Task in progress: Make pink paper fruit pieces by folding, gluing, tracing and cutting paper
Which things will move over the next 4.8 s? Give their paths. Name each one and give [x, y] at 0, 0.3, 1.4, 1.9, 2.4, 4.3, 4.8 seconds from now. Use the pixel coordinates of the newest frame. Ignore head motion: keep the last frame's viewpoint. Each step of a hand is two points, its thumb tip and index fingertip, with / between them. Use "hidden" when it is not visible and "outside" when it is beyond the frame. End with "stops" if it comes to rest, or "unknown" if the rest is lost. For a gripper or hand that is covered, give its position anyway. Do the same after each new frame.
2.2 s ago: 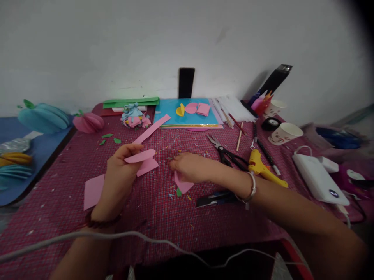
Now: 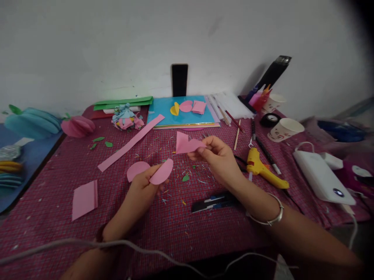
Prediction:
folded pink paper semicircle: [162, 172] [164, 173] [167, 182] hidden hidden [154, 181] [157, 176]
folded pink paper rectangle: [188, 144] [179, 149] [165, 171] [171, 175] [179, 180] [188, 173] [191, 174]
left hand: [163, 179]/[171, 170] [165, 173]/[170, 168] [157, 165]/[175, 169] [169, 176]/[163, 155] [175, 177]/[180, 172] [166, 174]/[166, 164] unknown
right hand: [197, 149]/[201, 149] [195, 155]/[197, 154] [183, 178]/[177, 179] [186, 164]/[183, 152] [182, 168]/[179, 172] [190, 161]/[190, 161] [267, 148]/[269, 150]

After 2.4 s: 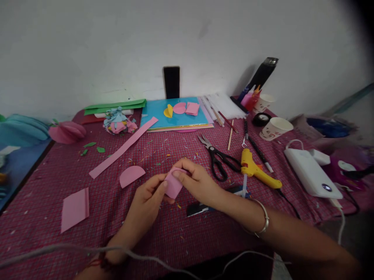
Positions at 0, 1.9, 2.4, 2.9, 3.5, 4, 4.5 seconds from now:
folded pink paper semicircle: hidden [148, 186] [149, 181] [151, 176] [172, 187] [138, 199] [163, 178]
folded pink paper rectangle: [174, 183] [182, 175] [186, 175] stops
black pen with white end: [261, 155] [261, 155] [265, 153] [253, 152] [223, 177] [281, 156] [239, 162]
left hand: [169, 181]/[174, 176] [159, 178]/[160, 168] unknown
right hand: [175, 171]/[173, 175] [184, 164]/[184, 164] [259, 147]/[261, 149] [261, 157]/[261, 163] [244, 184]/[226, 177] [267, 144]/[271, 164] [220, 157]/[212, 166]

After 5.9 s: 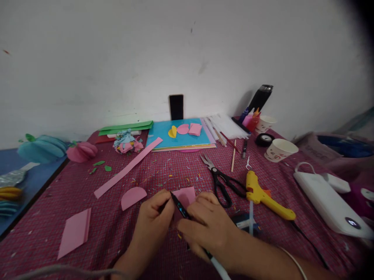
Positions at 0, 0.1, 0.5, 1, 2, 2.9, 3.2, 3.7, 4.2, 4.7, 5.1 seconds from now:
folded pink paper semicircle: [174, 198] [175, 206] [174, 205] [174, 202] [174, 211] [178, 216] [179, 219] [180, 218] [178, 218] [180, 219] [176, 214]
black pen with white end: [198, 234] [202, 234] [202, 232] [207, 230] [202, 232] [213, 181] [207, 186] [205, 188] [204, 190] stops
left hand: [176, 199]/[173, 215] [176, 197]/[173, 214] [174, 196]/[173, 213] [171, 193]/[171, 209] [175, 197]/[173, 210] [183, 205]/[181, 205] [186, 207]/[182, 213] [185, 207]/[183, 209] [185, 208]/[183, 210] [186, 210]/[183, 213] [183, 206]/[178, 205]
right hand: [187, 228]/[185, 233] [189, 226]/[188, 231] [187, 230]/[184, 228] [194, 223]/[185, 219] [191, 226]/[180, 222] [209, 181]/[204, 183] [206, 177]/[199, 186] [202, 180]/[200, 193] [201, 180]/[198, 190] stops

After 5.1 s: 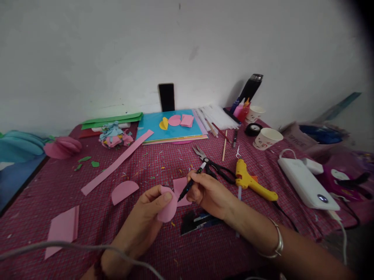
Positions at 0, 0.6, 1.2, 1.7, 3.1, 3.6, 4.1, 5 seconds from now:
folded pink paper semicircle: [168, 205] [160, 200] [169, 202] [166, 207] [171, 205] [168, 203] [164, 195] [180, 207]
black pen with white end: [193, 181] [189, 183] [194, 177] [196, 176] [193, 176] [190, 181] [206, 179] [197, 189]
left hand: [175, 196]/[170, 195] [168, 189]/[164, 195] [173, 195]/[170, 191] [174, 197]/[171, 199] [177, 203]/[168, 191] [173, 198]/[167, 193] [166, 191]/[157, 188] [171, 211]/[184, 213]
right hand: [191, 171]/[189, 181] [188, 176]/[187, 182] [194, 172]/[192, 175] [194, 176]/[192, 176] [192, 172]/[190, 177] [190, 173]/[190, 179] [194, 184]/[189, 181] [185, 190]/[185, 196]

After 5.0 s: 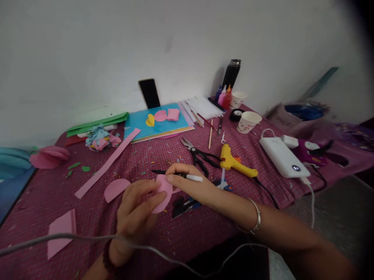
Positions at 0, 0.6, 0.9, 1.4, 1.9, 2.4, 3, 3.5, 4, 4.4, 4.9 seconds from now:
folded pink paper semicircle: [163, 193] [146, 177] [158, 185] [158, 186] [157, 186] [155, 187] [149, 184] [150, 184] [151, 184] [146, 179] [145, 182]
black pen with white end: [178, 175] [182, 159] [178, 169] [177, 169] [177, 166] [174, 167] [173, 170] [174, 168] [174, 165] [176, 164] [174, 168]
left hand: [157, 198]/[167, 197] [154, 182]/[150, 180] [163, 184]/[162, 188] [165, 184]/[164, 193] [163, 185]/[162, 189] [161, 187]/[159, 187] [156, 182]/[155, 185] [157, 183]/[156, 183] [158, 183]/[157, 186] [154, 182]/[150, 183] [155, 182]/[153, 185]
right hand: [166, 178]/[168, 183] [183, 161]/[179, 159] [179, 155]/[178, 164] [176, 160]/[176, 168] [176, 157]/[177, 165] [173, 161]/[173, 167] [172, 163]/[172, 168] [173, 161]/[174, 167] [173, 160]/[174, 165] [178, 159]/[176, 162] [176, 163]/[175, 166]

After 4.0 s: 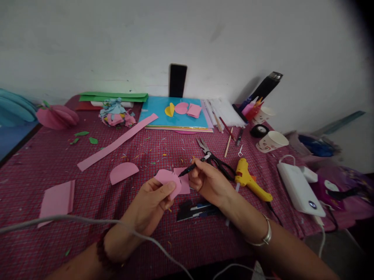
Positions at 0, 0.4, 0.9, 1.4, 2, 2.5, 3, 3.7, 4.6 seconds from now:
folded pink paper semicircle: [169, 181] [165, 174] [163, 177] [163, 177] [165, 178] [165, 178] [164, 177] stops
black pen with white end: [195, 166] [197, 166] [194, 170] [195, 170] [193, 173] [191, 174] [192, 173] stops
left hand: [179, 183]/[175, 184] [174, 180]/[168, 179] [175, 180]/[170, 182] [175, 181]/[169, 184] [179, 183]/[169, 196] [180, 185]/[171, 199] [177, 182]/[169, 187] [173, 179]/[167, 177] [174, 182]/[168, 184]

